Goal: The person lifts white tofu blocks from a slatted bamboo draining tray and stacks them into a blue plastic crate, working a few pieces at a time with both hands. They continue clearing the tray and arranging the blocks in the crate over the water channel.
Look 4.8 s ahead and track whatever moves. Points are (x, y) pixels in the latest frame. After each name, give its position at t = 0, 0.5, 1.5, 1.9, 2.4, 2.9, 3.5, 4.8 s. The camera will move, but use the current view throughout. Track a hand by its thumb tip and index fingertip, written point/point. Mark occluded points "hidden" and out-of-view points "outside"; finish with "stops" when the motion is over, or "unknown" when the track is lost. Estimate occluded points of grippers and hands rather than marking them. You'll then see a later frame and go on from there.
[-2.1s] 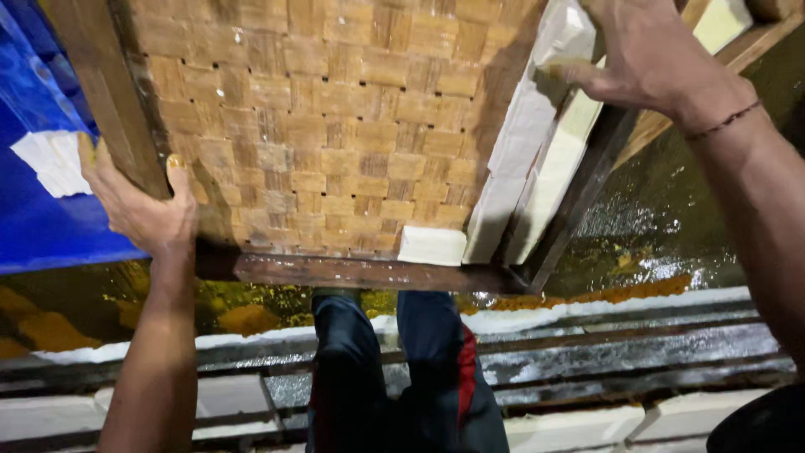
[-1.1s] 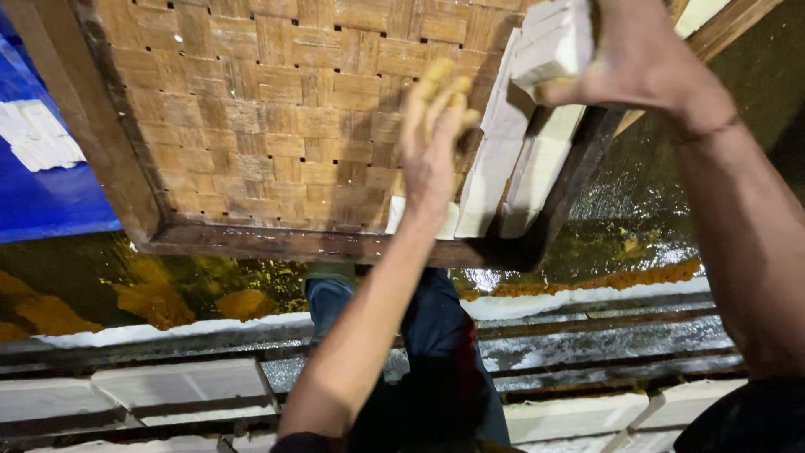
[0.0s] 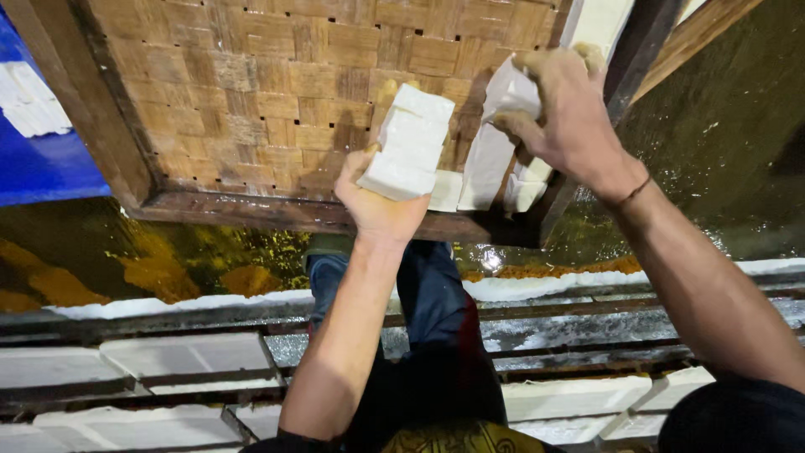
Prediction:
stack of white tofu blocks: (407, 142) (399, 146) outside (63, 139) (46, 57) stops
stack of white tofu blocks: (511, 98) (496, 150) (24, 48) outside stops
small bunch of white tofu blocks: (445, 191) (445, 191) (445, 191) (445, 191) (445, 191) (445, 191) (456, 190) (412, 155)
small stack of white tofu blocks: hidden hidden hidden hidden hidden (337, 174) (498, 175) (449, 203)
left hand: (364, 142)/(387, 107) (348, 151)/(380, 121) outside outside/(38, 90) (44, 126)/(86, 110) (141, 194)/(130, 158) (416, 202)/(432, 171) (395, 169)/(407, 131)
right hand: (502, 118)/(519, 60) (486, 179)/(513, 107) (8, 40)/(30, 34) outside (57, 31)/(117, 6) (265, 152)/(252, 112) (502, 178)/(519, 156) (438, 221)/(463, 168)

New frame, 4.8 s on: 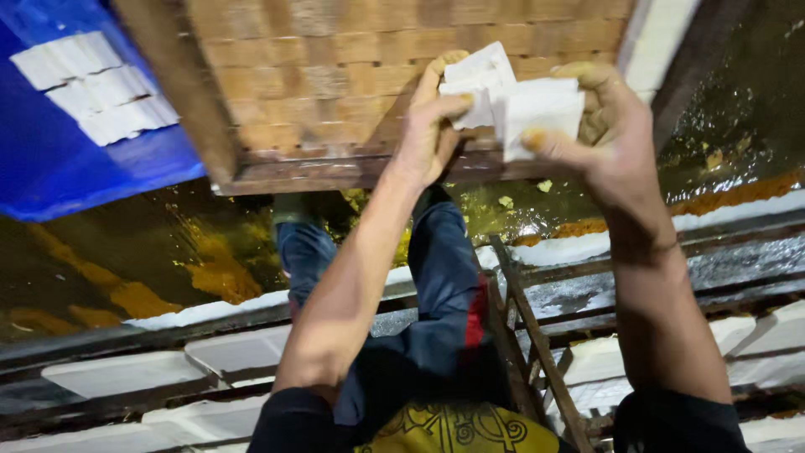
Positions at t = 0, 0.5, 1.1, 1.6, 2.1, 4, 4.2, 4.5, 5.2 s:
woven bamboo tray with dark wooden frame: (396, 38) (396, 38) (396, 38) outside outside (566, 289) (571, 303) (587, 298) (553, 253)
small bunch of white tofu blocks: (475, 83) (83, 60) (145, 26) hidden hidden hidden hidden hidden hidden
small stack of white tofu blocks: (538, 116) (108, 107) (153, 36) hidden hidden hidden hidden hidden hidden
left hand: (460, 99)/(466, 57) (10, 94)/(99, 39) (64, 130)/(115, 107) (259, 110)/(192, 69) (170, 21)/outside unknown
right hand: (524, 142)/(546, 78) (122, 128)/(106, 70) outside (676, 77)/(741, 71) unknown

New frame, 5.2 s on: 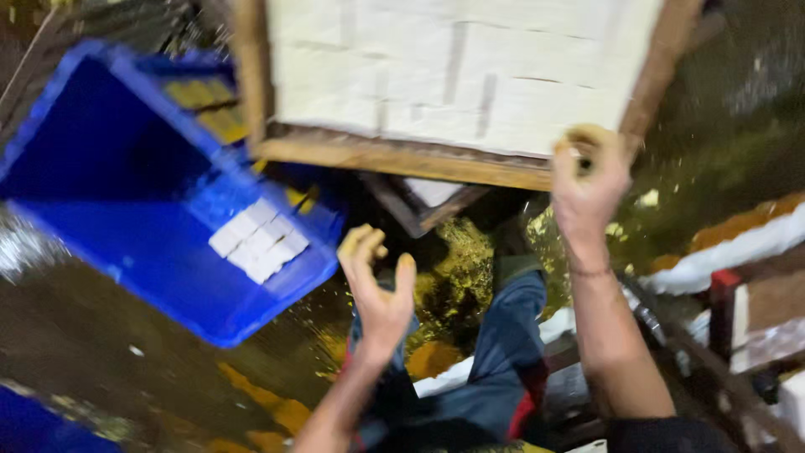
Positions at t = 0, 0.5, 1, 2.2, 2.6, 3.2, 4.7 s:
light wooden tray of cut tofu: (459, 44) outside (539, 16) (514, 10) (519, 27) stops
stack of cream tofu blocks: hidden hidden outside outside outside (396, 37) (373, 206)
stack of cream tofu blocks: hidden hidden (364, 104) (364, 104) (364, 104) (364, 104) (402, 130)
left hand: (410, 254)/(381, 228) (308, 97)/(275, 68) (426, 221)/(396, 200) (395, 154)/(354, 138) (395, 156)/(357, 140) (391, 153)/(347, 140) (328, 213)/(334, 193)
right hand: (562, 148)/(572, 137) (441, 156)/(437, 141) (538, 212)/(536, 197) outside unknown

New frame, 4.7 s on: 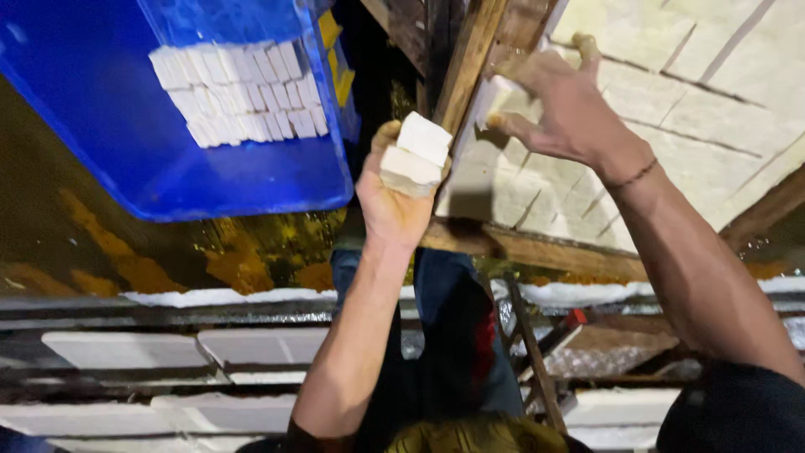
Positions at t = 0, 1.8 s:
stack of cream tofu blocks: (415, 154) (243, 131)
stack of cream tofu blocks: (506, 103) (169, 33)
left hand: (375, 141)/(395, 123) (206, 124)/(229, 109)
right hand: (491, 126)/(498, 61) (189, 38)/(218, 13)

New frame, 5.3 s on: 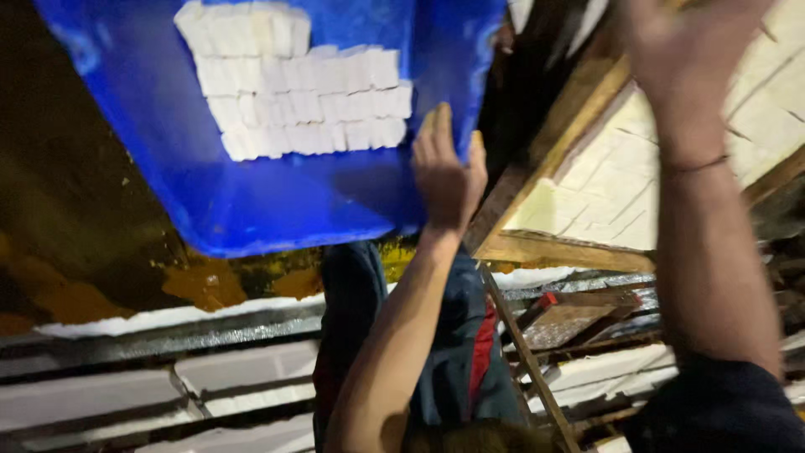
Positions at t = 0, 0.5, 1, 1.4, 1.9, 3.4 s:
row of white tofu blocks: hidden (666, 46) (623, 93) (590, 130) (561, 163) hidden
left hand: (474, 136)/(442, 107) (441, 129)/(417, 108) (422, 128)/(401, 110) (424, 125)/(402, 110) (427, 124)/(405, 108) (477, 137)/(446, 114)

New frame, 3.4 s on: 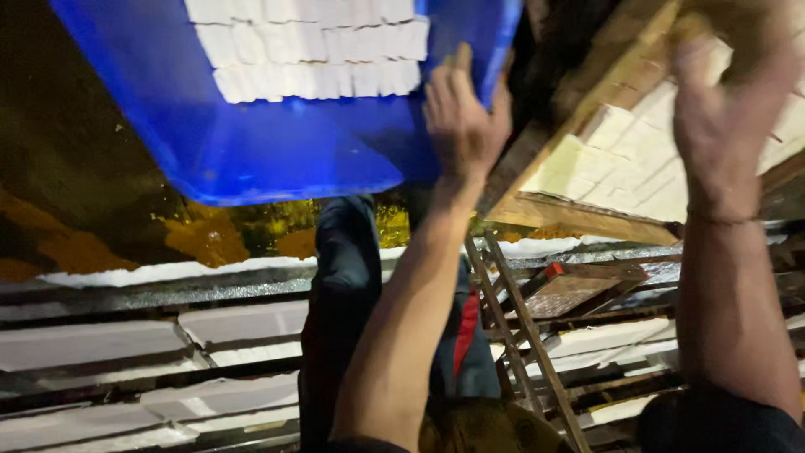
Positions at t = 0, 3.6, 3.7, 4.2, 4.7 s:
small tofu piece: (553, 170) (553, 170) (553, 170) (538, 191) hidden
left hand: (497, 79)/(463, 50) (512, 93)/(473, 58) (497, 87)/(461, 56) (440, 53)/(405, 36) (425, 47)/(388, 45)
right hand: (692, 38)/(708, 4) (665, 33)/outside (638, 98)/(658, 62) (529, 195)/(537, 183) (610, 146)/(584, 124)

